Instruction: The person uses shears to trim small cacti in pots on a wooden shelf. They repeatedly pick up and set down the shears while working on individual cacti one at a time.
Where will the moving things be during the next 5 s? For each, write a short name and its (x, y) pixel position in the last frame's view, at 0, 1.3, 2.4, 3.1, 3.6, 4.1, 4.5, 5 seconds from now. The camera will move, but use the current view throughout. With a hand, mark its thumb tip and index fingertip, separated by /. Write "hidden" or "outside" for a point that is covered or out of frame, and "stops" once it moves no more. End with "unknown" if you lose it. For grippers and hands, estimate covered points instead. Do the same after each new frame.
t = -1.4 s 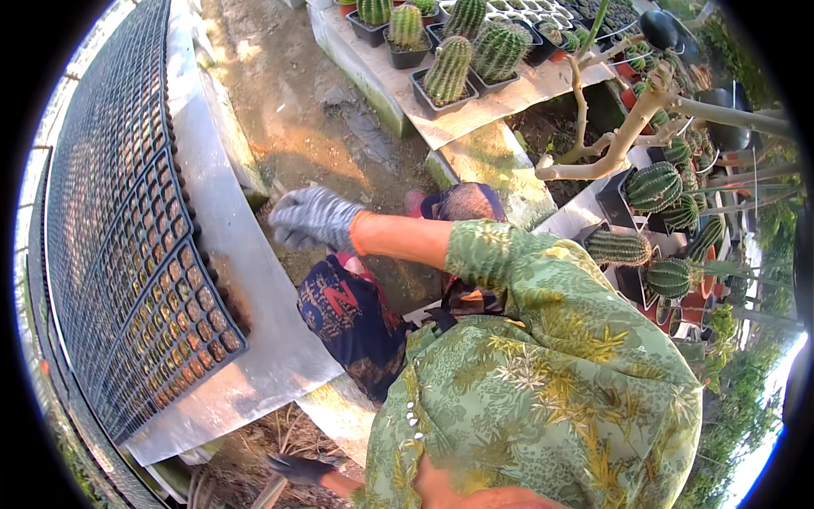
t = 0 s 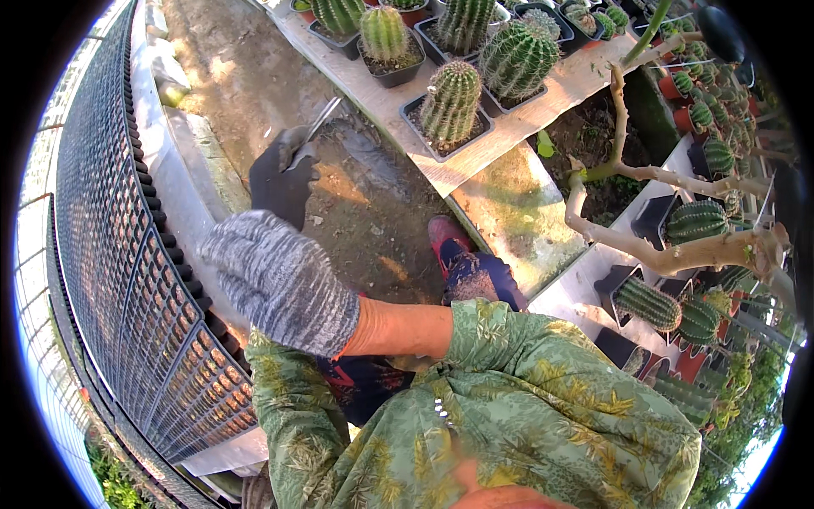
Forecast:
metal tweezer-style shears: (318, 125) (419, 159) (431, 148) (431, 153) (372, 156) (346, 144) (386, 187) (398, 185)
left hand: (310, 150)/(309, 134) (404, 179)/(402, 149) (409, 167)/(411, 152) (411, 168)/(414, 142) (355, 167)/(354, 147) (326, 162)/(325, 145) (380, 192)/(377, 186) (403, 192)/(401, 193)
right hand: (233, 282)/(209, 256) (228, 334)/(230, 330) (234, 342)/(233, 336) (231, 340)/(232, 335) (230, 344)/(230, 334) (231, 345)/(229, 340) (253, 367)/(251, 359) (270, 364)/(266, 358)

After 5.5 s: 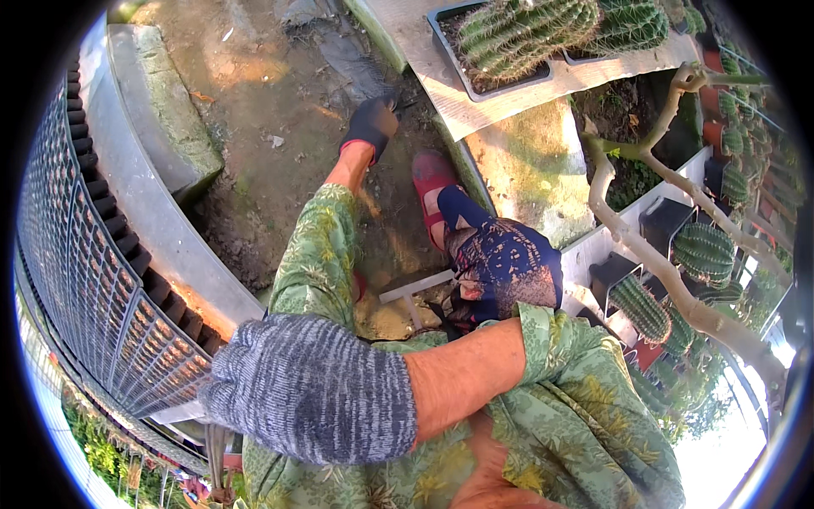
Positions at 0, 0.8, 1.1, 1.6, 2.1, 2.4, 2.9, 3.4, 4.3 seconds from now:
metal tweezer-style shears: (401, 106) outside outside (451, 10) (441, 34) (432, 33) (422, 61) (475, 2) (499, 15)
square dark pot with oval yellow-spined cactus: (493, 48) (493, 48) (493, 48) (507, 57) (509, 68) (504, 68) stops
left hand: (395, 108)/(391, 101) (400, 2)/outside (442, 5)/outside (441, 31)/(439, 24) (442, 63)/(433, 51) (419, 62)/(411, 48) (392, 99)/(384, 60) (454, 16)/(448, 6) (475, 21)/(477, 20)
right hand: (232, 406)/(217, 393) (180, 350)/(159, 332) (186, 344)/(164, 316) (177, 355)/(172, 344) (189, 366)/(185, 349) (193, 365)/(192, 350) (188, 368)/(184, 359) (181, 367)/(151, 333) (172, 354)/(158, 338)

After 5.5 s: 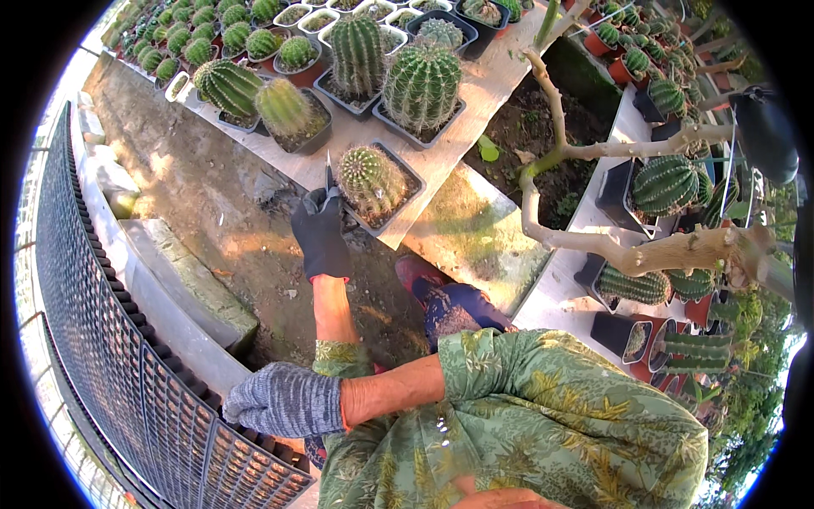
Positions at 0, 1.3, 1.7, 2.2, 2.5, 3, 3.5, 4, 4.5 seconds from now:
metal tweezer-style shears: (329, 178) hidden hidden hidden hidden hidden (274, 215) (283, 200) (281, 185)
left hand: (333, 191)/(333, 190) (337, 123)/(326, 103) (334, 106)/(335, 88) (330, 104)/(335, 88) (322, 104)/(326, 90) (332, 108)/(331, 89) (267, 229)/(259, 208) (278, 218)/(268, 198) (278, 214)/(279, 207)
right hand: (242, 420)/(235, 413) (213, 341)/(199, 329) (217, 333)/(197, 311) (221, 334)/(195, 310) (216, 336)/(198, 321) (219, 338)/(197, 320) (212, 358)/(194, 342) (214, 358)/(196, 346) (219, 366)/(200, 354)

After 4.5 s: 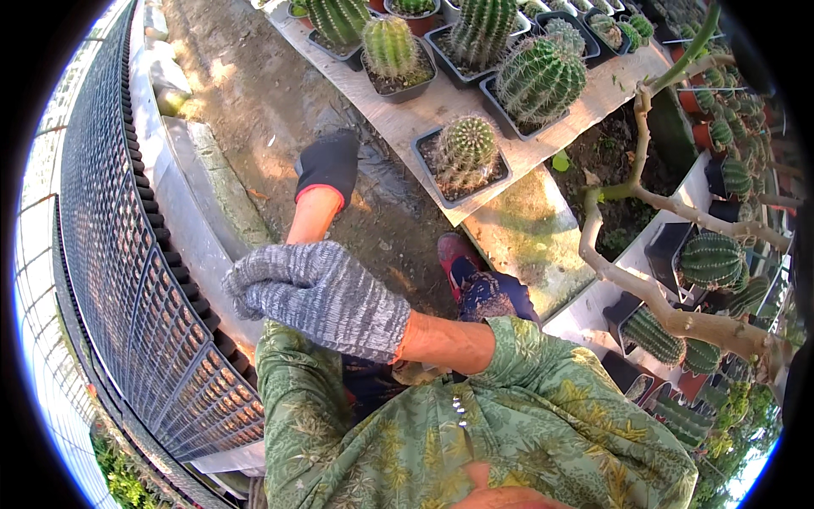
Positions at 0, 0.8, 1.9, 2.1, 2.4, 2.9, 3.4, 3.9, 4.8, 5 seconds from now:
metal tweezer-style shears: (360, 124) (368, 95) (389, 91) (397, 87) (399, 86) (408, 87) (404, 90) (377, 101) (371, 156) (380, 180)
left hand: (344, 152)/(347, 145) (358, 112)/(348, 92) (379, 103)/(369, 88) (384, 103)/(380, 87) (383, 106)/(382, 96) (399, 115)/(399, 104) (391, 111)/(390, 100) (365, 111)/(360, 100) (355, 187)/(346, 164) (363, 197)/(357, 181)
right hand: (253, 304)/(233, 285) (254, 309)/(234, 292) (255, 310)/(235, 293) (252, 310)/(235, 294) (253, 311)/(235, 294) (253, 313)/(234, 291) (253, 315)/(234, 295) (254, 316)/(230, 299) (251, 334)/(240, 336) (254, 333)/(245, 332)

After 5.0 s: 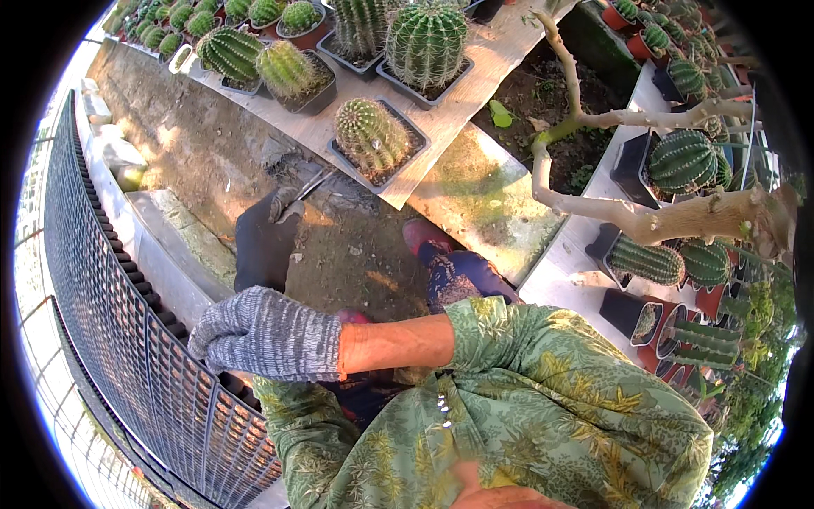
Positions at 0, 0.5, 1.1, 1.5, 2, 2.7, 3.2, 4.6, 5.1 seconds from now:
metal tweezer-style shears: (309, 188) (149, 286) (444, 132) (467, 90) (464, 83) (462, 82) (458, 83) (466, 83) (457, 81)
left hand: (297, 208)/(290, 196) (193, 324)/(169, 284) (325, 240)/(306, 203) (292, 222)/(286, 195) (295, 220)/(286, 191) (305, 227)/(298, 199) (309, 223)/(305, 197) stops
right hand: (209, 346)/(205, 348) (235, 273)/(243, 257) (457, 146)/(457, 147) (486, 97)/(490, 95) (478, 72)/(487, 68) (472, 73)/(481, 65) (468, 77)/(474, 76) (483, 74)/(489, 70) (473, 73)/(473, 70)

